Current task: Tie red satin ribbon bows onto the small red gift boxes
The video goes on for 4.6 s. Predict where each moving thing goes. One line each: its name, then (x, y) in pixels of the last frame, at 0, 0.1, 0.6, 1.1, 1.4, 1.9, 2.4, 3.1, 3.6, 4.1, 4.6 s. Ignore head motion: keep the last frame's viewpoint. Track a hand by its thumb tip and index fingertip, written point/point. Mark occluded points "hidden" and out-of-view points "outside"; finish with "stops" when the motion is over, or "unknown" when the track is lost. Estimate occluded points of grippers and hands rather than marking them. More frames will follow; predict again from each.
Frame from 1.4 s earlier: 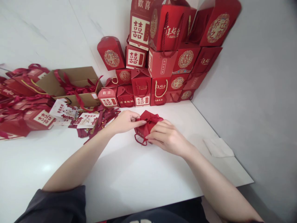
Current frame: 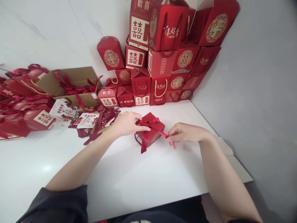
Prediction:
red satin ribbon bow: (149, 126) (151, 130) (153, 130) (153, 131) (153, 131) (153, 132) (152, 131) (153, 130) (152, 130) (152, 129) (152, 127)
left hand: (152, 130)/(136, 127) (153, 134)/(137, 129) (153, 136)/(137, 131) (154, 137)/(138, 132) (154, 136)/(138, 131) (154, 137)/(139, 131) (154, 136)/(138, 132) (149, 138)/(139, 133) (149, 138)/(139, 132) (147, 133)/(135, 130) (145, 124)/(134, 129)
right hand: (168, 142)/(172, 148) (175, 149)/(176, 152) (160, 125)/(161, 125) (160, 129)/(161, 127) (160, 129)/(162, 127) (158, 129)/(162, 133) (160, 125)/(164, 131) (162, 124)/(166, 131) (161, 125)/(168, 129) (163, 122)/(166, 129) (162, 121)/(167, 128)

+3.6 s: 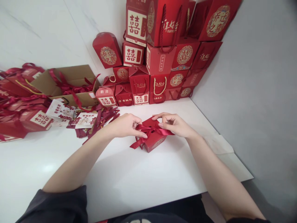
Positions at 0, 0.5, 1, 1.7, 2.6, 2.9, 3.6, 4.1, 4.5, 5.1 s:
small red gift box with gold round emblem: (152, 136) (152, 135) (152, 133) (150, 133) (148, 135) (150, 136) (152, 132) (156, 134) (157, 136) (158, 137)
left hand: (147, 138)/(137, 132) (146, 133)/(133, 130) (144, 124)/(132, 129) (148, 127)/(133, 132) (153, 130)/(133, 129) (154, 133)/(135, 128) (140, 134)/(131, 131) (143, 139)/(135, 140) (142, 143)/(132, 144) (148, 136)/(144, 128)
right hand: (160, 125)/(168, 129) (162, 121)/(165, 128) (161, 121)/(167, 127) (162, 114)/(164, 115) (164, 147)/(162, 150) (162, 122)/(161, 122) (159, 126)/(162, 132) (162, 120)/(165, 129) (161, 120)/(163, 129) (162, 122)/(166, 128)

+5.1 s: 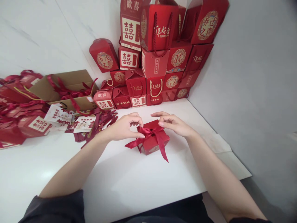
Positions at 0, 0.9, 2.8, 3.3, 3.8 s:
small red gift box with gold round emblem: (154, 138) (151, 137) hidden hidden outside
red satin ribbon bow: (153, 132) (149, 131) hidden hidden outside
left hand: (145, 137)/(142, 130) (141, 138)/(132, 133) unknown
right hand: (159, 123)/(163, 129) (157, 123)/(161, 131) (157, 125)/(156, 127) stops

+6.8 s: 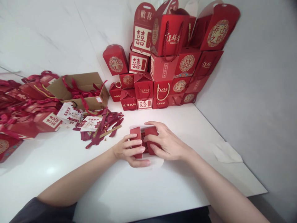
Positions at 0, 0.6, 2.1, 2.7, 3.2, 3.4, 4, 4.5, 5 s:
small red gift box with white double-happiness panel: (144, 142) (148, 139) (144, 133) (143, 133) (146, 129) stops
long red satin ribbon: hidden hidden hidden (121, 110) (150, 134) (152, 135) (157, 130) (167, 137) (182, 151)
left hand: (146, 159)/(147, 165) (144, 155)/(149, 158) unknown
right hand: (154, 146)/(147, 143) (154, 140)/(148, 129) (154, 132)/(150, 124) (155, 136)/(148, 133) (153, 131)/(154, 130) (156, 127)/(154, 125) (176, 110)/(173, 107) (181, 108)/(183, 106) (217, 104)/(219, 101)

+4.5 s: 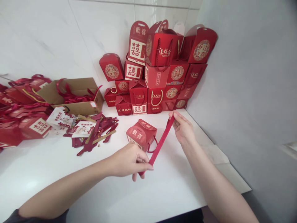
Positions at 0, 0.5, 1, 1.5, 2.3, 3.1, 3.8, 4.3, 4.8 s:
small red gift box with white double-happiness panel: (142, 134) (142, 134) (141, 138) (140, 141) (142, 144) (138, 146) (135, 146) (134, 145) (135, 142)
long red satin ribbon: (161, 141) (176, 156) (176, 160) (175, 160) (174, 162) (175, 157) (170, 163) (170, 164) (148, 140)
left hand: (154, 168)/(144, 176) (152, 170)/(147, 157) (134, 142)/(145, 129) (144, 143)/(148, 130) (140, 137)/(143, 129) (135, 141)/(140, 122) (130, 131)/(135, 123) (133, 124)/(129, 131) (101, 115)/(99, 118)
right hand: (174, 114)/(175, 112) (206, 110)/(207, 107) (160, 130)/(158, 130) (160, 136)/(159, 138) (152, 137)/(152, 137) (141, 132)/(146, 136) (132, 128)/(135, 130) (131, 128)/(135, 129) (156, 122)/(154, 123)

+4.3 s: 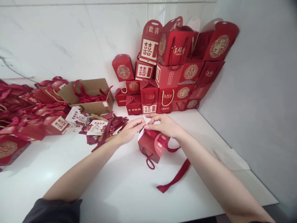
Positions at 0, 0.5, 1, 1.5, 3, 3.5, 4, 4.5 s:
long red satin ribbon: (185, 165) (160, 139) (163, 138) (159, 133) (158, 106) (158, 114) (158, 114) (160, 116)
left hand: (146, 123)/(142, 130) (115, 114)/(113, 116) (145, 142)/(142, 138) (131, 126)/(124, 132) (158, 105)/(152, 95) (163, 107)/(162, 106) (161, 107)/(159, 104) (164, 108)/(162, 108)
right hand: (144, 127)/(148, 128) (171, 122)/(168, 123) (173, 148)/(174, 146) (179, 135)/(182, 139) (162, 100)/(161, 108) (163, 107)/(165, 116) (164, 111)/(165, 120) (166, 104)/(166, 110)

